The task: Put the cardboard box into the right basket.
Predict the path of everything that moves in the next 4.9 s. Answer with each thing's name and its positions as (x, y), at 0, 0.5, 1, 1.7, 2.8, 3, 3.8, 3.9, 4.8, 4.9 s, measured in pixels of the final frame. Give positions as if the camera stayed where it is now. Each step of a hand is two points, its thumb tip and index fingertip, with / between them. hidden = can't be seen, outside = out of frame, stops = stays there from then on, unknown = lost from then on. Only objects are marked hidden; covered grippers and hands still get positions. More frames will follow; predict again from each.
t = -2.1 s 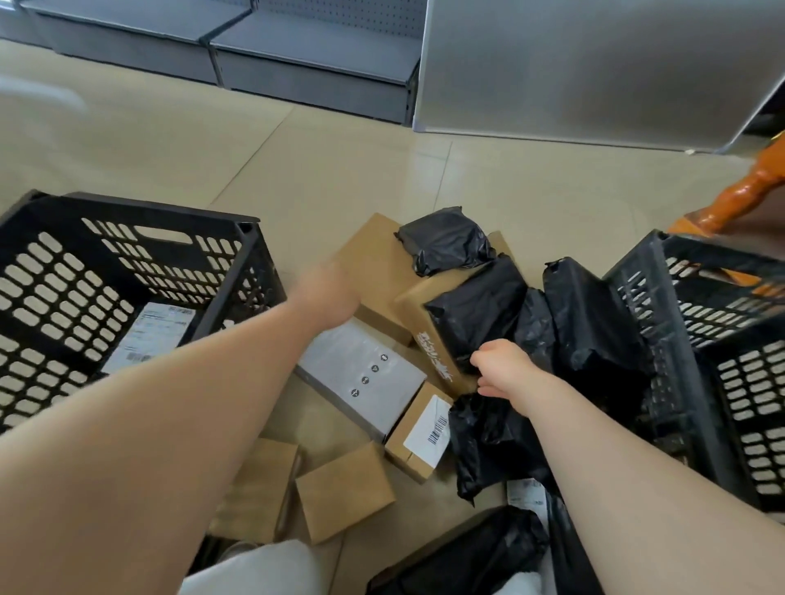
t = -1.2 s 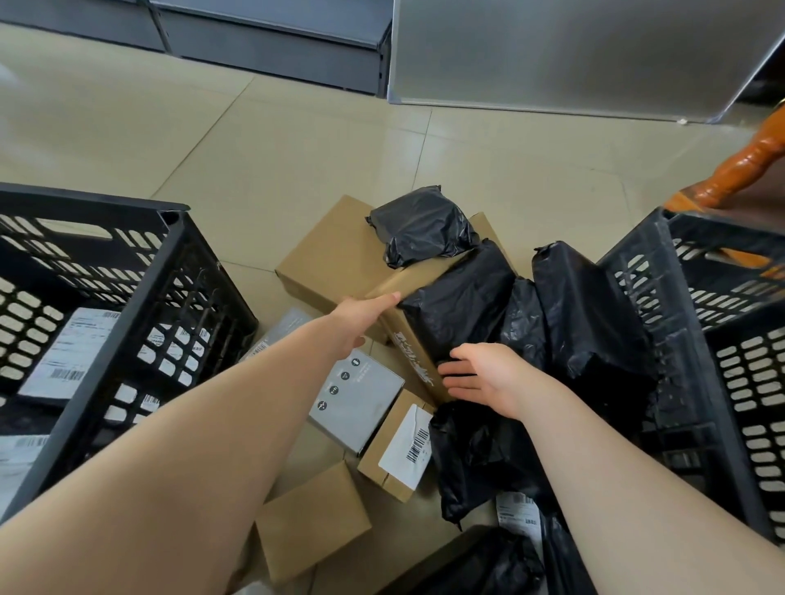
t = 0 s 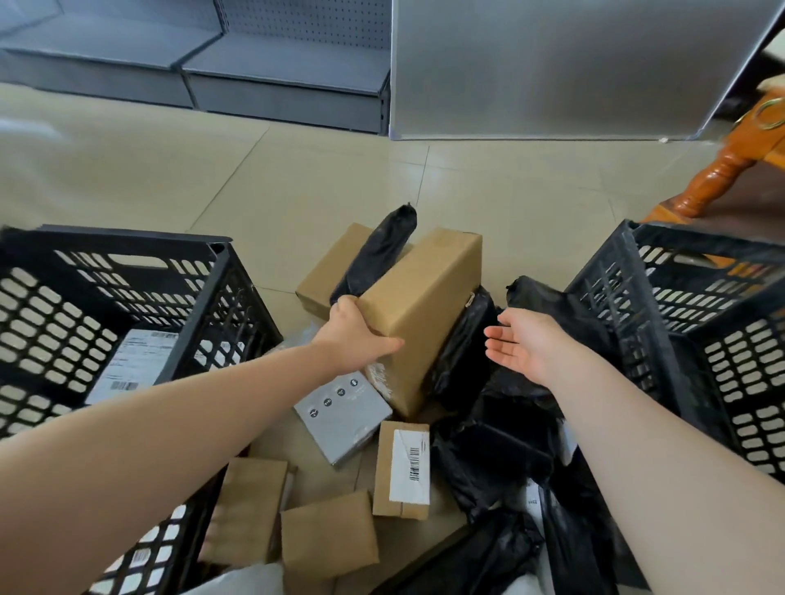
large cardboard box with shipping label: (423, 313) (422, 308) (457, 321) (445, 327) (449, 324) (459, 338) (547, 329) (558, 325) outside outside
black plastic basket: (699, 356) (699, 356) (699, 356) (699, 356) (743, 398) (764, 412) outside outside outside outside
left hand: (403, 338)/(358, 300) (391, 356)/(333, 284) (429, 400)/(388, 292) (384, 355)/(369, 318) (360, 327)/(372, 344) (389, 338)/(385, 353) (457, 321)/(465, 342) (466, 321)/(477, 341) (684, 389)/(643, 396) (706, 436)/(650, 416)
right hand: (499, 322)/(494, 322) (490, 299)/(493, 305) (444, 250)/(477, 291) (484, 294)/(530, 267) (637, 355)/(674, 334) (671, 405)/(693, 357) (699, 531)/(714, 481) (723, 500)/(721, 466) outside outside

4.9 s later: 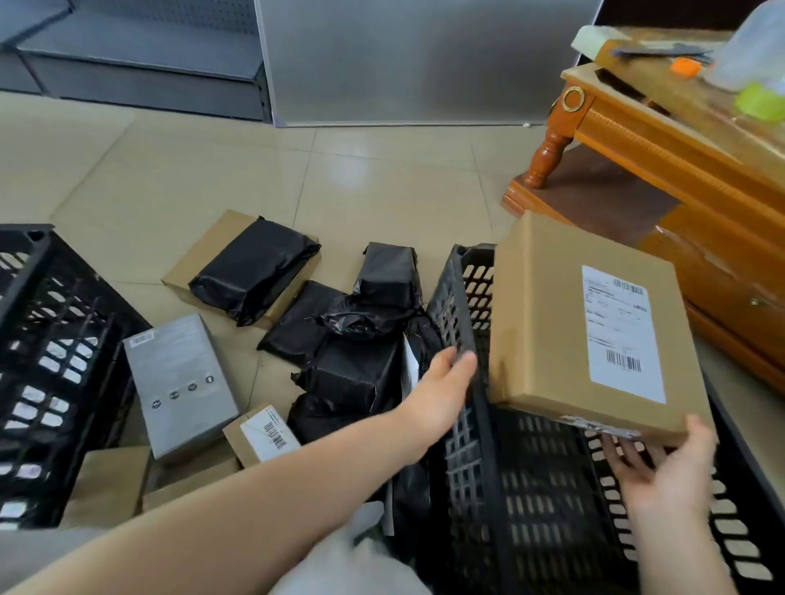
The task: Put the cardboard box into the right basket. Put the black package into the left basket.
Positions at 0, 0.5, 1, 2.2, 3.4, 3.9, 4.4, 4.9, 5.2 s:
large cardboard box with shipping label: (597, 331) (541, 398) (521, 378) (518, 361) stops
black plastic package with shipping label: (253, 270) (253, 270) (253, 270) (253, 270) (262, 269) (268, 271) (265, 299) (269, 328) (258, 319)
left hand: (469, 348)/(451, 344) (499, 393)/(456, 345) (497, 396)/(457, 348) (332, 281)/(321, 271) (212, 273)/(191, 283) (217, 295)/(218, 296) (213, 303)/(222, 299) (176, 323)/(184, 318) (175, 333)/(160, 318)
right hand: (685, 409)/(664, 410) (600, 434)/(611, 439) (534, 421)/(535, 429) (499, 262)/(534, 253) (275, 316)/(291, 304) (279, 318)/(294, 304) (262, 329)/(281, 272) (261, 294)/(276, 287) (269, 267)/(277, 278)

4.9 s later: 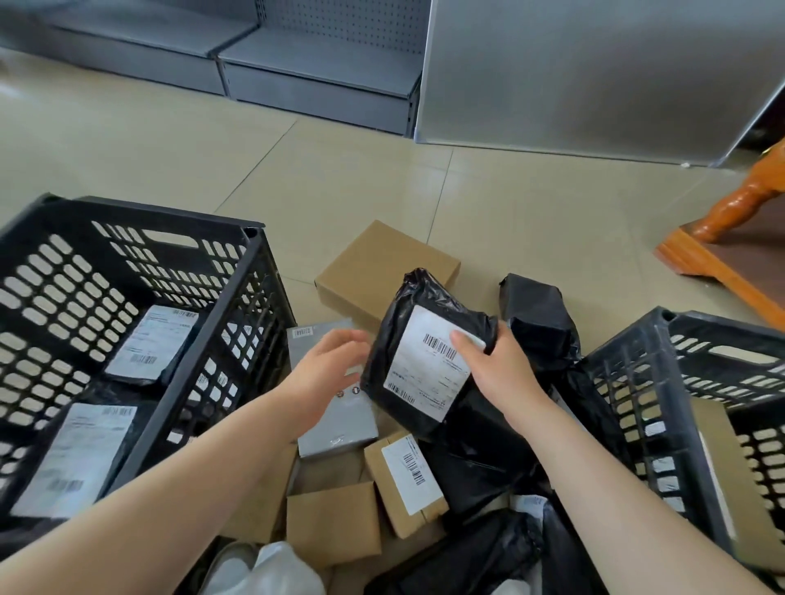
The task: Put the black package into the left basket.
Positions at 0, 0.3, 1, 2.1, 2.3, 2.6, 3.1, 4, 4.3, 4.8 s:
black plastic package with shipping label: (427, 356) (423, 347) (333, 272) (128, 291) (137, 290) (142, 273) (108, 297) (191, 346) (195, 348) (179, 350)
left hand: (369, 342)/(371, 336) (376, 356)/(350, 332) (291, 307)/(304, 302) (52, 290)/(68, 298) (35, 277)/(84, 291) (100, 298)/(147, 305) (103, 337)/(103, 318) (188, 368)/(185, 353) (198, 368)/(169, 352) (166, 277)/(154, 264)
right hand: (453, 328)/(463, 322) (473, 304)/(471, 314) (467, 325)/(456, 337) (201, 265)/(241, 280) (218, 285)/(228, 300) (168, 310)/(190, 306) (185, 326)/(188, 300) (188, 338)/(183, 323) (185, 337)/(178, 322) (190, 334)/(196, 302)

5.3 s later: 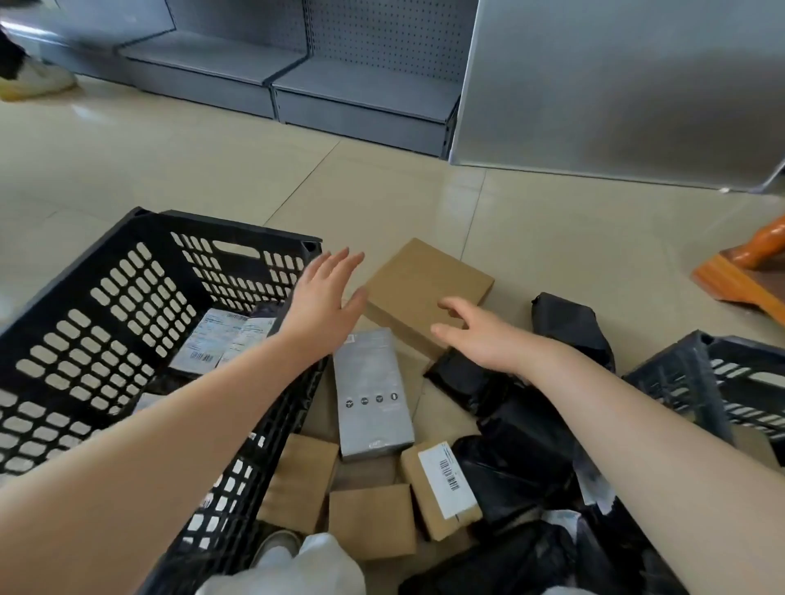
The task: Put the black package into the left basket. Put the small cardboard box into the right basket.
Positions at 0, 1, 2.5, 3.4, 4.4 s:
small cardboard box with wraparound label: (442, 488) (440, 485) (430, 393) (482, 382) outside
left hand: (362, 283)/(357, 249) (364, 416)/(354, 376) (406, 372)/(411, 381) (438, 351)/(453, 367) (770, 516)/(735, 438)
right hand: (428, 323)/(436, 298) (410, 493)/(432, 431) (455, 384)/(447, 359) (514, 373)/(491, 375) outside

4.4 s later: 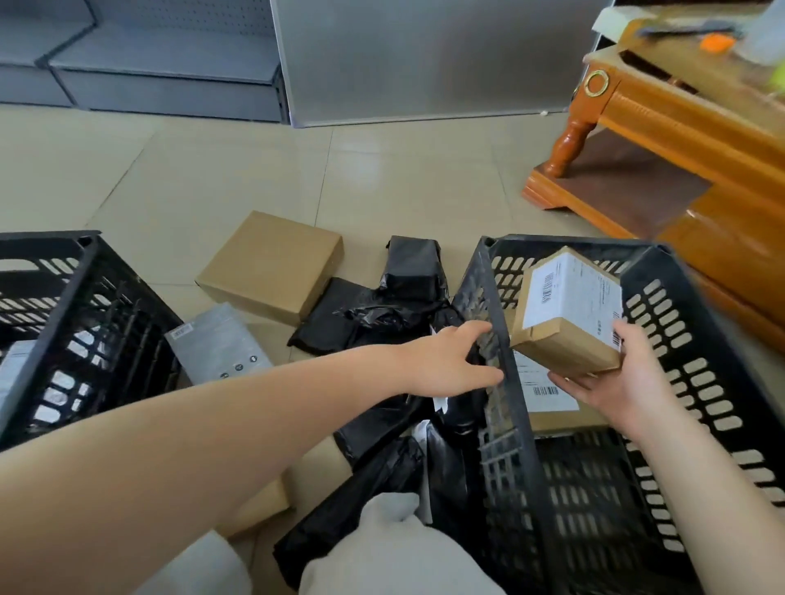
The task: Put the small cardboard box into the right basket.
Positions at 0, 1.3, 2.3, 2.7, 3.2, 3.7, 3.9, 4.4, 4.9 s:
small cardboard box with wraparound label: (568, 312) (551, 502) (538, 493) hidden hidden hidden hidden hidden hidden
left hand: (502, 369)/(491, 317) (516, 407)/(505, 328) (517, 407)/(505, 329) (499, 384)/(498, 336) (384, 296)/(395, 272) (234, 351)/(239, 325) (208, 389)/(211, 364) (242, 483)/(250, 433) (251, 527)/(264, 443)
right hand: (604, 319)/(588, 314) (545, 496)/(542, 514) (500, 465)/(529, 460) (560, 421)/(579, 424) (530, 292)/(551, 268) (368, 334)/(380, 308) (339, 372)/(351, 348) (312, 441)/(321, 422) (317, 445)/(326, 426)

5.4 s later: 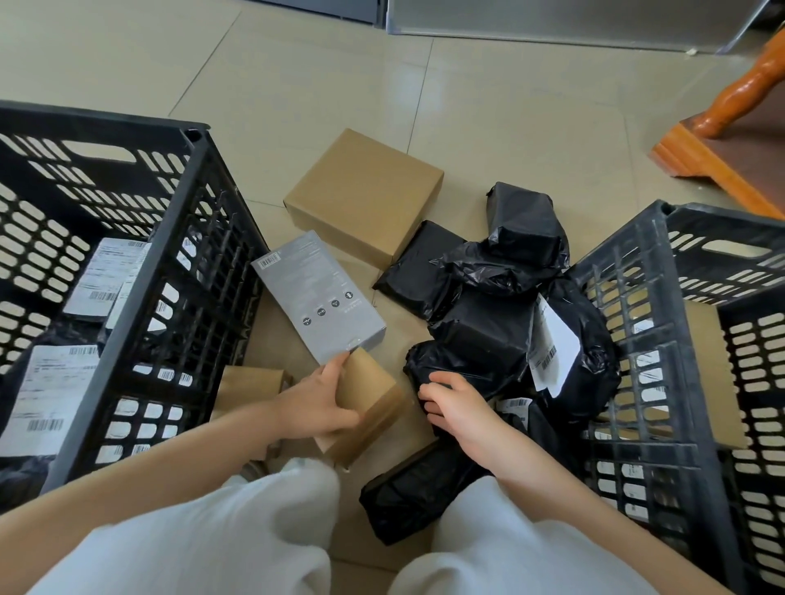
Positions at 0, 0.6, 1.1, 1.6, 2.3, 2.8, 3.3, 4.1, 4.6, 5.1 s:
small taped cardboard box with label: (356, 405) (378, 377) (395, 379) (411, 332) outside outside (708, 499) (683, 493) (700, 499) (737, 515)
left hand: (362, 418)/(350, 347) (347, 351)/(370, 360) (388, 369)/(382, 349) (381, 342)/(391, 321) (717, 306)/(652, 281) (755, 469)/(743, 354) (700, 477)/(710, 356) (707, 473)/(708, 359) (708, 461)/(706, 362) (634, 336)/(634, 271)
right hand: (418, 388)/(425, 374) (403, 376)/(393, 376) (398, 372)/(408, 358) (445, 345)/(448, 317) outside outside (724, 491)/(708, 497) (676, 513)/(675, 490) (688, 487)/(719, 476) (749, 350)/outside

